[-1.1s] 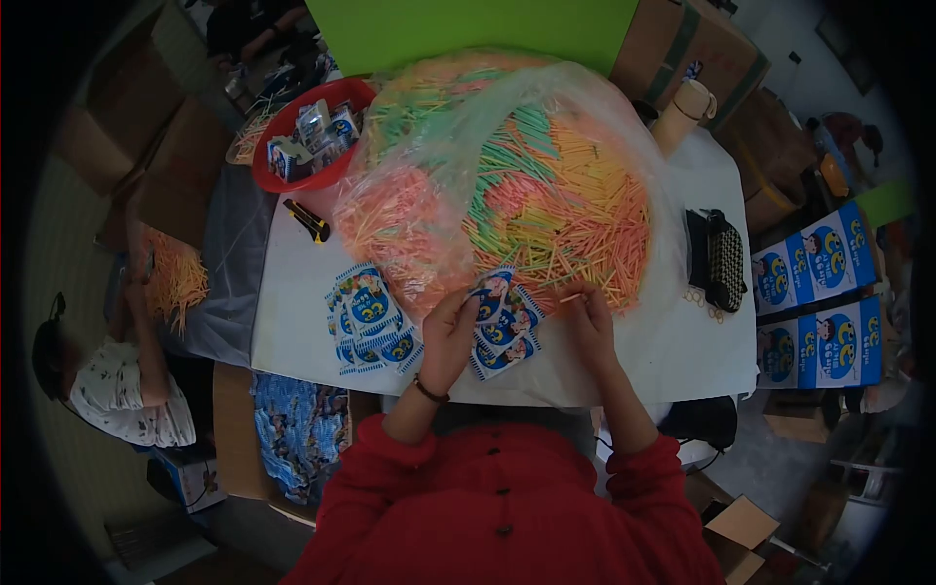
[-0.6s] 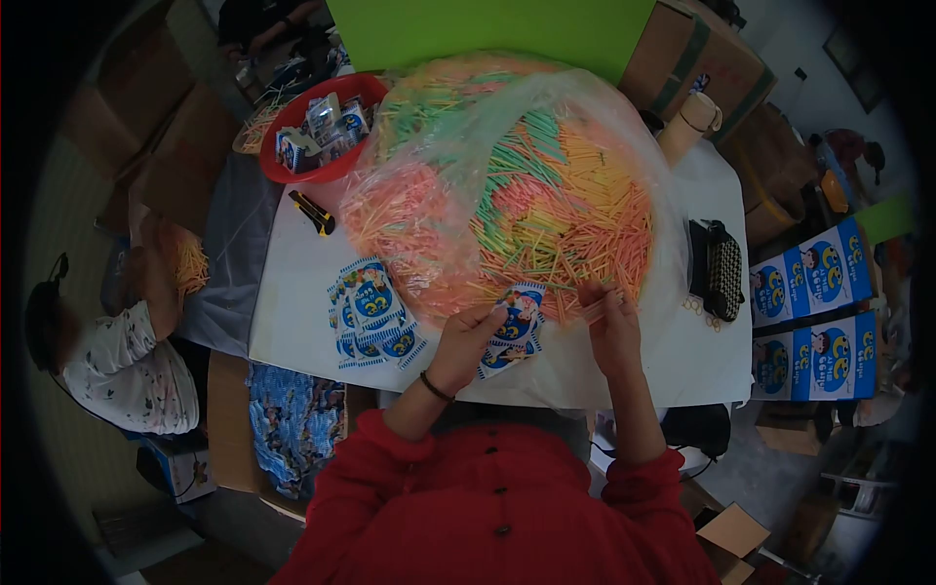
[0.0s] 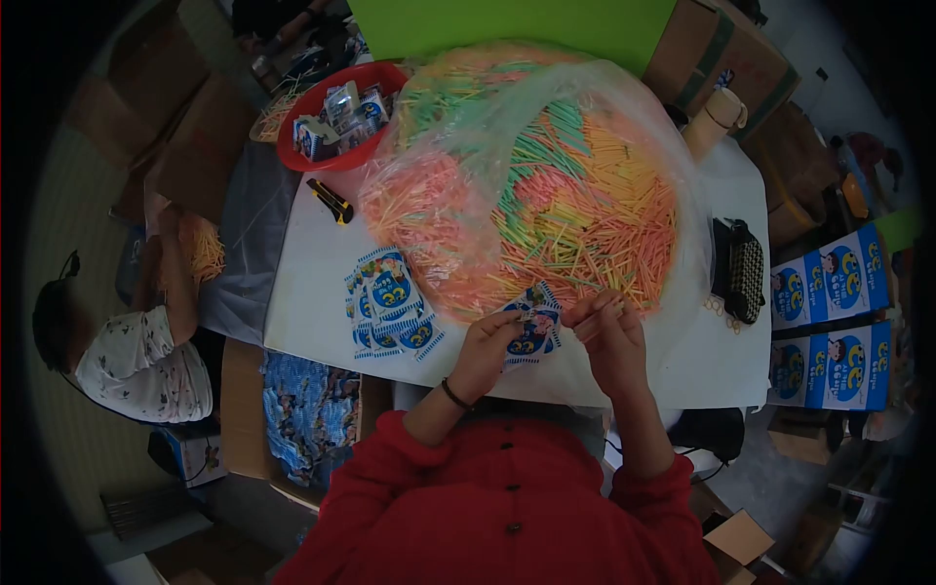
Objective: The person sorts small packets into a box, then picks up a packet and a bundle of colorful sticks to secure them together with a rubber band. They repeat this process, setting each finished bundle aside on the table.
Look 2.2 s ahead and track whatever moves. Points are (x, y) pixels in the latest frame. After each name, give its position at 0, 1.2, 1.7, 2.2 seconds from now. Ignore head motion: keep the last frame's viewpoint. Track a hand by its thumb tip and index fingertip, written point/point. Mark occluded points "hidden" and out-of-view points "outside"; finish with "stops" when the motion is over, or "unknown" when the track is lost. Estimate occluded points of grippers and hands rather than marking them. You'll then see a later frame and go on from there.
small blue and white packet: (529, 320) (512, 322) (391, 278) (400, 281)
left hand: (518, 320)/(532, 315) (537, 358)/(545, 340) (383, 271)/(373, 250) (523, 319)/(512, 299)
right hand: (600, 306)/(590, 308) (536, 359)/(525, 320) (652, 315)/(653, 292) (578, 304)/(581, 283)

